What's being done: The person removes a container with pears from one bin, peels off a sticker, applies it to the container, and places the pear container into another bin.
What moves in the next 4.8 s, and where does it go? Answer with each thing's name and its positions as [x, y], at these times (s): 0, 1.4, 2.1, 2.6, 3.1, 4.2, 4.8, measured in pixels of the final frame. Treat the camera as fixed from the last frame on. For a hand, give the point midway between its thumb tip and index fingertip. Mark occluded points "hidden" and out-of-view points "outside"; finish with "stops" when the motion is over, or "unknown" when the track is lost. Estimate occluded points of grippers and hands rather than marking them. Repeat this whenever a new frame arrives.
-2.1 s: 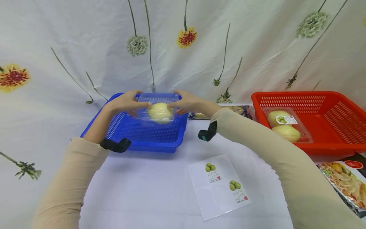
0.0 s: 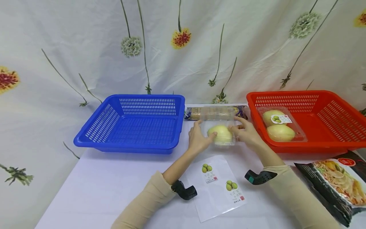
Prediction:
left hand: [201, 126] [200, 152] [192, 135] [192, 130] [192, 130] [193, 176] [195, 173]
right hand: [224, 122] [222, 115] [227, 119] [230, 130] [230, 133] [220, 161] [219, 159]

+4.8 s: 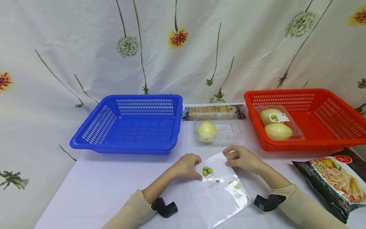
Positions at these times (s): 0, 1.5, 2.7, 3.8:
white sticker backing sheet: [219, 189] [223, 176] [220, 178] [216, 178]
white pear label sticker: [210, 176] [218, 160] [215, 167] [220, 126]
left hand: [193, 173] [203, 152] [200, 154] [206, 125]
right hand: [217, 158] [210, 153] [212, 163] [219, 120]

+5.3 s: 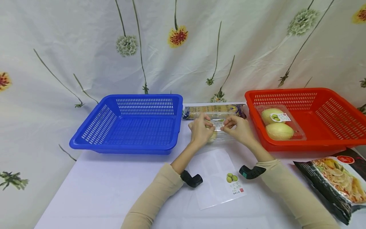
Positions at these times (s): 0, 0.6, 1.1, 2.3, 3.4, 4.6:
left hand: [205, 123] [205, 126] [208, 127] [206, 120] [196, 116] [196, 136]
right hand: [216, 127] [215, 128] [213, 128] [212, 125] [219, 148] [223, 139]

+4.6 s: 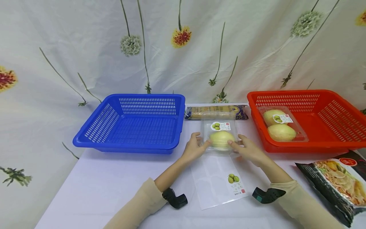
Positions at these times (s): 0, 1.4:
clear plastic container with one pear: [220, 135] [230, 113]
white pear label sticker: [220, 127] [231, 103]
left hand: [198, 136] [207, 115]
right hand: [225, 139] [236, 112]

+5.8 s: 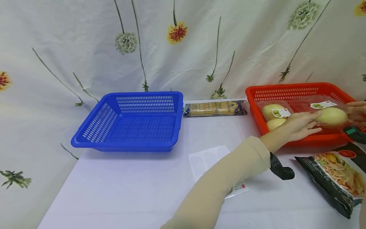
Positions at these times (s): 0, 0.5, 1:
clear plastic container with one pear: [326, 113] [319, 117] hidden

